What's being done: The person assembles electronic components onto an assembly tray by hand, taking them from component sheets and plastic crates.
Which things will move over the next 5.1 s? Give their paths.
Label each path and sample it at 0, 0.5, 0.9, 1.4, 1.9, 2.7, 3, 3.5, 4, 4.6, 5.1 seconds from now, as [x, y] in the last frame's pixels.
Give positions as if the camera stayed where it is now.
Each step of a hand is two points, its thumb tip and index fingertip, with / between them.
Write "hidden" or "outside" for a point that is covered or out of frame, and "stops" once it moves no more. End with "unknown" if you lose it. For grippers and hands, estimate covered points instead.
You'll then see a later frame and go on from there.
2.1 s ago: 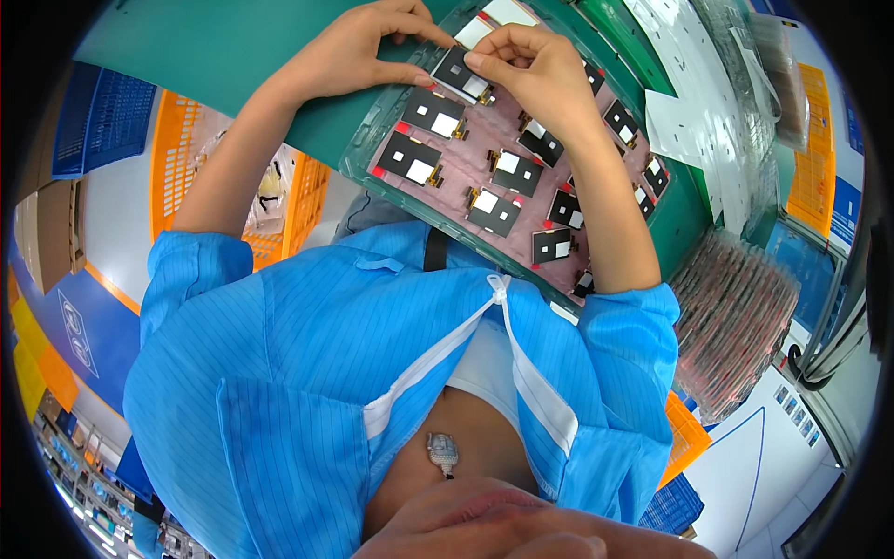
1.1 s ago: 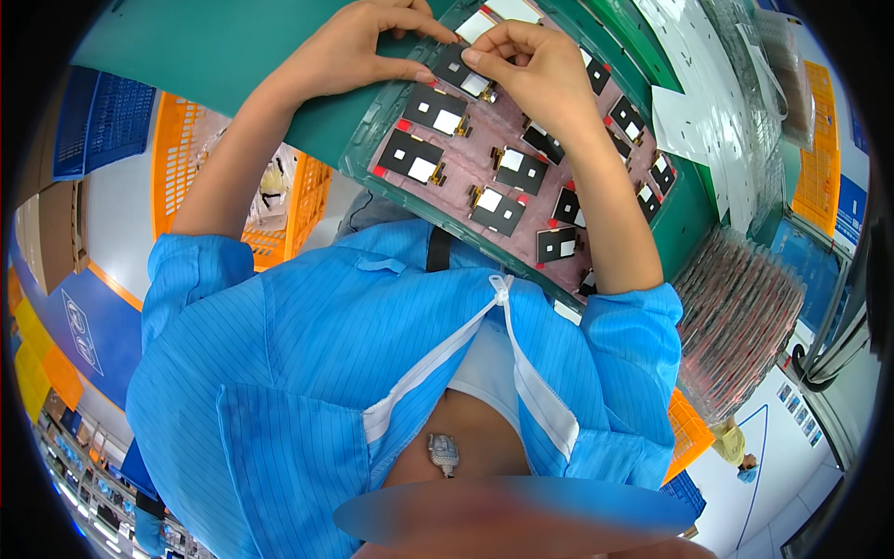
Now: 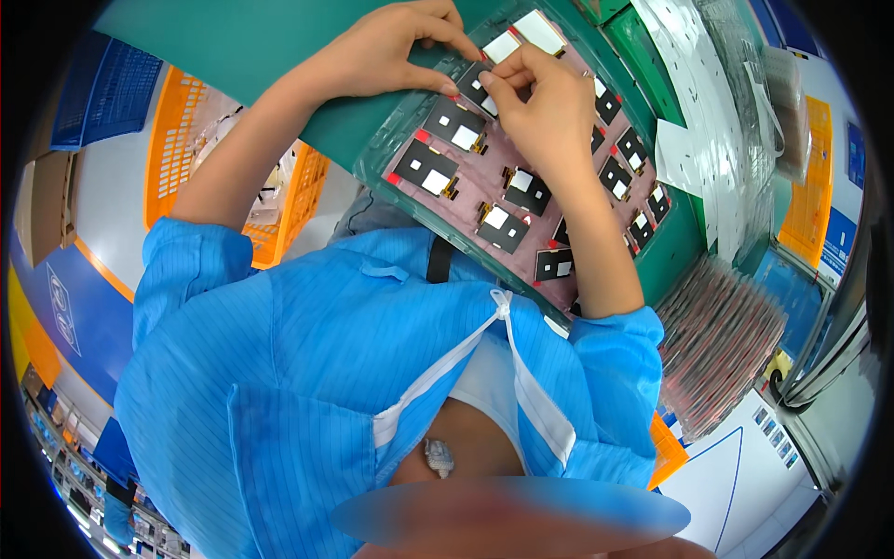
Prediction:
black die-cut adhesive film: hidden hidden hidden outside outside [670, 27] [588, 66] [579, 57] [517, 50] [510, 57] [508, 57]
left hand: [448, 90]/[473, 56] [450, 89]/[483, 54] [463, 30]/[471, 25] outside outside outside [485, 30]/[509, 11] [463, 50]/[495, 24] [473, 58]/[502, 28] stops
right hand: [485, 79]/[499, 82] [486, 81]/[506, 72] outside outside outside [651, 31]/[655, 2] [594, 75]/[594, 29] [584, 66]/[584, 50] [523, 49]/[530, 46] [515, 49]/[520, 46] [514, 49]/[517, 48]

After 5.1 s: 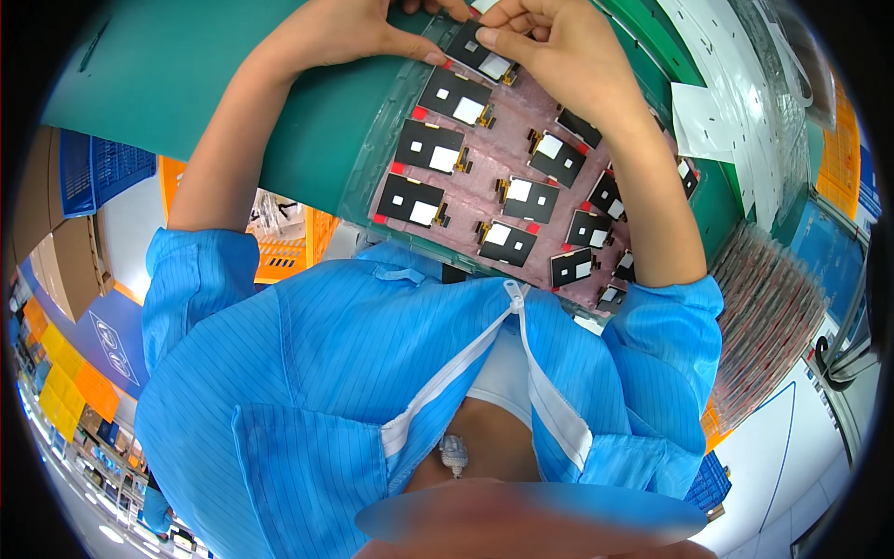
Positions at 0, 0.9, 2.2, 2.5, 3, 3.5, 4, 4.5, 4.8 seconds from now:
black die-cut adhesive film: outside outside outside outside outside outside outside [653, 32] [574, 19]
left hand: [437, 64]/[464, 19] [438, 64]/[465, 19] [453, 57]/[473, 18] [439, 29]/[455, 1] outside outside outside outside [459, 0]/outside
right hand: [482, 37]/[487, 34] [482, 40]/[492, 34] [490, 48]/[496, 37] outside outside outside outside [640, 33]/outside [584, 22]/outside

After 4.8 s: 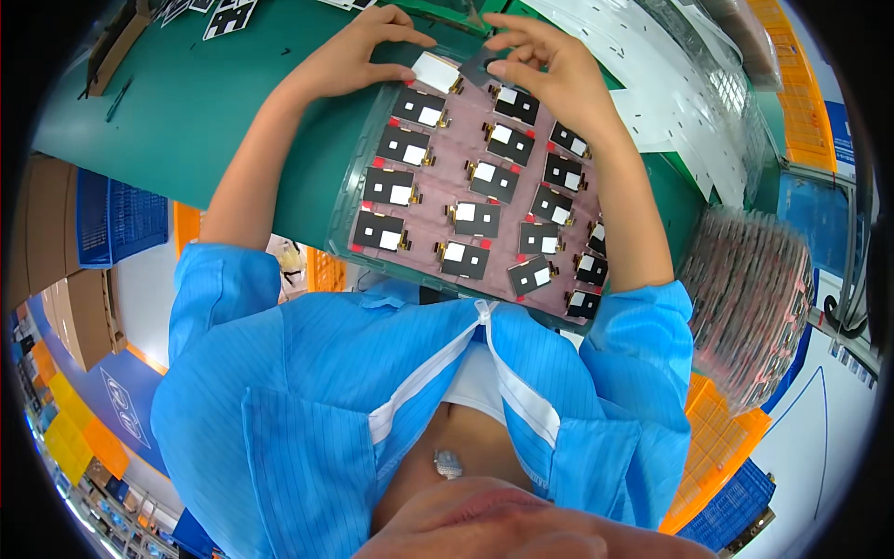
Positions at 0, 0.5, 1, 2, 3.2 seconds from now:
black die-cut adhesive film: [482, 66] [444, 58] [440, 71] [439, 74] [432, 74]
right hand: [495, 67]/[482, 24] [456, 51]/[460, 45] [447, 60]/[452, 60] [439, 62]/[448, 63] [436, 65]/[446, 55]

